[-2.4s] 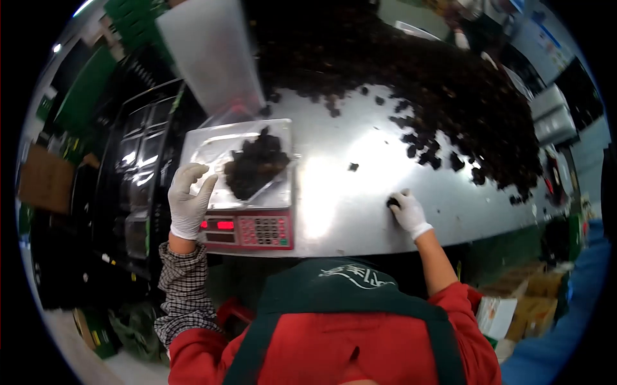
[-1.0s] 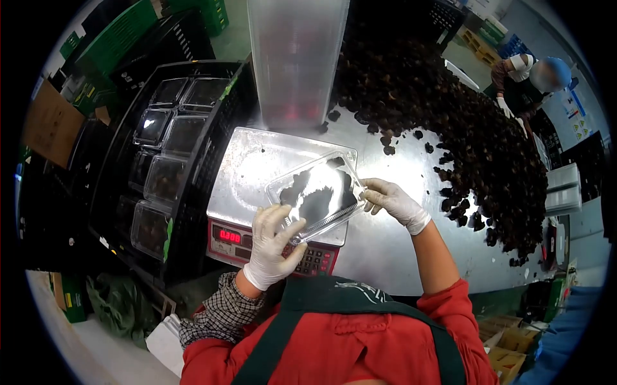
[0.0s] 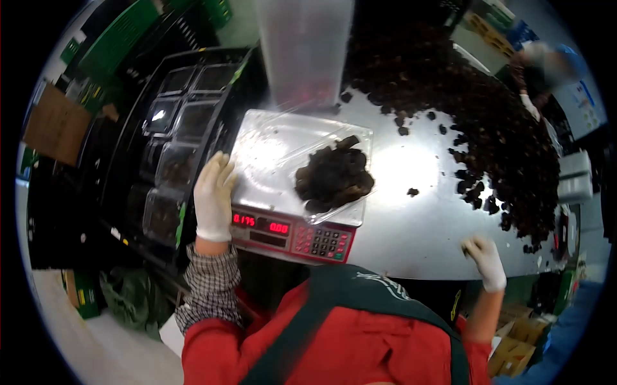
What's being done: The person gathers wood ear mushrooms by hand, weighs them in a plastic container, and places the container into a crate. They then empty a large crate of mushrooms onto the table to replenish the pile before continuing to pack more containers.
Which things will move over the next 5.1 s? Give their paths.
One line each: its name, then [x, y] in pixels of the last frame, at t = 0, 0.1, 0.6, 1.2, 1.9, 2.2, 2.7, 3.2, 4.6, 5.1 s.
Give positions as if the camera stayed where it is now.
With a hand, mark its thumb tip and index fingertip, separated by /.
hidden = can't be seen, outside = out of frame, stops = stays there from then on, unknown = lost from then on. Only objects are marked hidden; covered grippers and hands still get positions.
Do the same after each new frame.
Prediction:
clear plastic clamshell container: [334, 177] [334, 177] [334, 177] [335, 175] [153, 133] [133, 159] hidden hidden hidden hidden
left hand: [212, 163]/[220, 154] [202, 155]/[219, 151] [240, 134]/[283, 127] [306, 216]/[300, 208] [156, 167]/[162, 150] [133, 161]/[136, 163] [167, 72]/[152, 59] outside [418, 191]/[415, 184] [403, 192]/[401, 183]
right hand: [466, 243]/[464, 252] [479, 284]/[480, 283] [443, 184]/[434, 175] [383, 192]/[383, 193] [274, 234]/[263, 196] [428, 198]/[424, 192] [428, 237]/[435, 231] [424, 240]/[432, 231] [452, 247]/[463, 230] [451, 244]/[470, 233]

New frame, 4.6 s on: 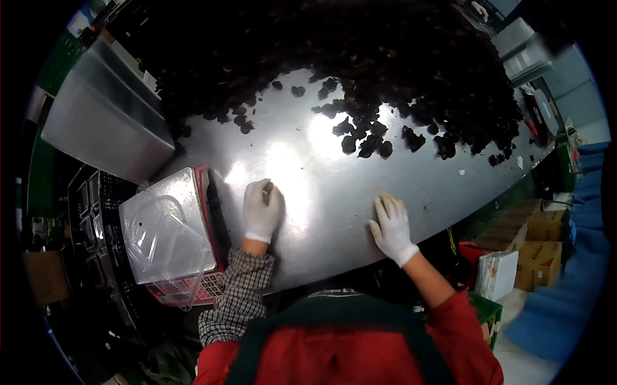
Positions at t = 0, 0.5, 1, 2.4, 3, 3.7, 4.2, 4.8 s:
handful of wood ear mushrooms: hidden hidden hidden [309, 161] [308, 155] [313, 144] [315, 141] [314, 146]
left hand: [274, 191]/[270, 184] [265, 198]/[258, 190] [267, 198]/[260, 190] [325, 194]/[291, 151] [322, 194]/[289, 151] unknown
right hand: [362, 224]/[367, 199] [364, 218]/[384, 194] [388, 223]/[404, 202] [334, 147]/[328, 127] [334, 141]/[322, 123] [324, 106]/[316, 90] [308, 79]/[309, 61] [292, 117]/[287, 96]

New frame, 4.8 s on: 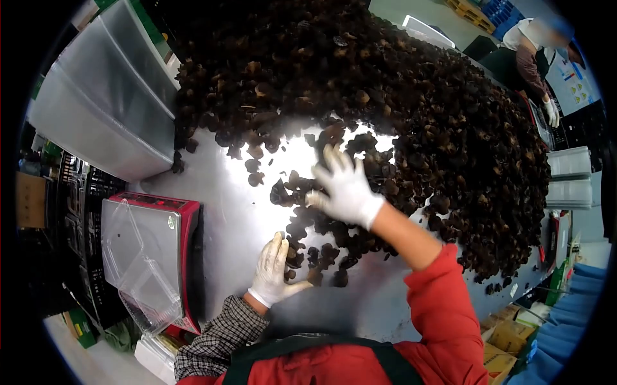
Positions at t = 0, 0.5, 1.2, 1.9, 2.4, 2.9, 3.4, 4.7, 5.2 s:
handful of wood ear mushrooms: [323, 231] [344, 221] [319, 277] [315, 299] [315, 299] [315, 299] [303, 294] [317, 306] [317, 306]
large dark mushroom piece: hidden hidden hidden [330, 310] [330, 310] [330, 310] [330, 310] [330, 310] [365, 311]
left hand: [309, 284]/[285, 241] [339, 183]/[320, 136] [312, 292]/[306, 252] [271, 286]/[240, 252] [297, 255]/[295, 250] [360, 349]/[359, 347] [288, 252]/[280, 219] [279, 314]/[266, 269] [276, 315]/[251, 275]
right hand: [310, 198]/[316, 164] [397, 166]/[413, 144] [334, 277]/[346, 247] [349, 212]/[343, 204] [415, 279]/[421, 267] [438, 359]/[453, 351] [314, 316]/[315, 297] [380, 318]/[401, 299] [365, 332]/[367, 326]

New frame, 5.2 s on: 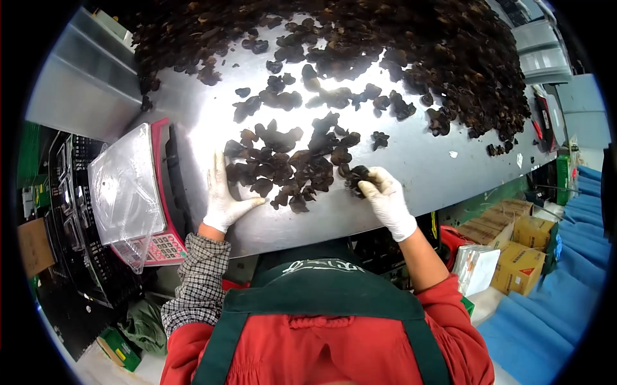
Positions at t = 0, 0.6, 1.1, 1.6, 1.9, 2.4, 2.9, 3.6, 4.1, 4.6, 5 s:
handful of wood ear mushrooms: [289, 166] [289, 166] [292, 166] [281, 171] [279, 172] [297, 167] [302, 169] [181, 184] [108, 197] [133, 212] [138, 216]
left hand: [261, 201]/[218, 149] [267, 194]/[233, 132] [278, 213]/[256, 140] [272, 210]/[234, 147] [267, 215]/[227, 155] [267, 222]/[235, 160] [290, 219]/[292, 148] [294, 124]/[297, 109] [105, 225]/[92, 194] [135, 238]/[98, 211] [83, 264]/[77, 256]
right hand: [359, 184]/[358, 178] [364, 157]/[383, 118] [323, 191]/[326, 136] [311, 180]/[305, 173] [303, 188]/[299, 171] [428, 238]/[444, 210] [325, 211]/[317, 151] [310, 121]/[301, 102] [106, 214]/[88, 194] [125, 222]/[99, 201] [280, 161]/[283, 134]

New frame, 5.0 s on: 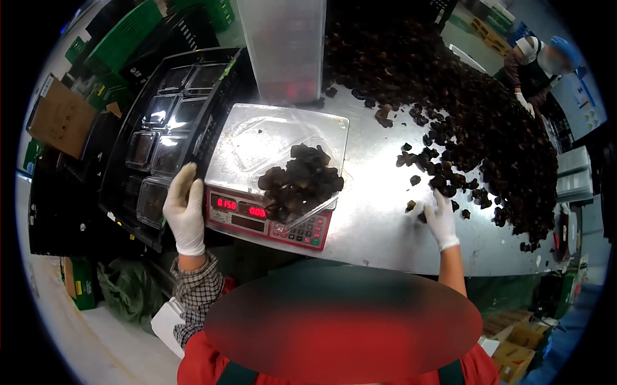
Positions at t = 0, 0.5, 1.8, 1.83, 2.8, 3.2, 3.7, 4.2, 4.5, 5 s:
clear plastic clamshell container: [301, 185] [301, 185] [301, 185] [301, 185] [301, 185] [301, 185] [301, 185] [289, 178] [281, 178] [284, 177]
handful of wood ear mushrooms: [300, 183] [300, 183] [300, 183] [300, 183] [300, 183] [300, 183] [300, 183] [291, 176] stops
left hand: [198, 180]/[189, 166] [210, 195]/[209, 181] [197, 219]/[194, 209] [195, 220]/[192, 210] [190, 215]/[187, 203] [177, 209]/[173, 197] [244, 235]/[235, 220] [256, 218]/[260, 199] [250, 212]/[253, 194] [250, 204]/[250, 201]
right hand: [426, 205]/[435, 189] [421, 197]/[421, 196] [289, 187]/[281, 177] [290, 183]/[282, 171] [408, 199]/[411, 197] [380, 155]/[378, 145] [345, 106]/[342, 109] [330, 94]/[323, 108] [315, 114]/[296, 130] [320, 206]/[309, 181]

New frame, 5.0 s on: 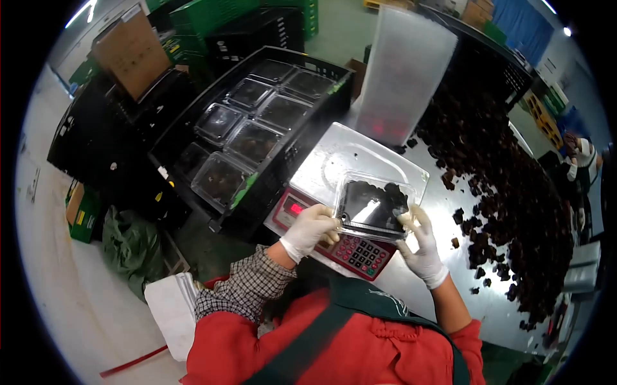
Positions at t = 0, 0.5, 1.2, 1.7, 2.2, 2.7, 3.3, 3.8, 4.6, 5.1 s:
clear plastic clamshell container: [373, 207] [377, 206] [185, 144] [187, 156] stops
handful of wood ear mushrooms: [373, 207] [378, 206] [185, 146] [187, 157] stops
left hand: [338, 221]/[336, 218] [339, 221]/[335, 217] [166, 137]/[156, 135] [160, 154]/[157, 152] [202, 300]/[202, 297] [159, 262]/[162, 261] [150, 193]/[153, 192] [184, 96]/[185, 93] [219, 51]/[220, 47] [234, 43]/[240, 33]
right hand: [399, 242]/[402, 218] [407, 238]/[411, 235] [392, 233]/[390, 223] [414, 253]/[409, 247] [343, 295]/[334, 289] [238, 265]/[240, 264] [263, 251]/[268, 253] [262, 275]/[265, 276] [190, 261]/[193, 266] [158, 197]/[155, 204]

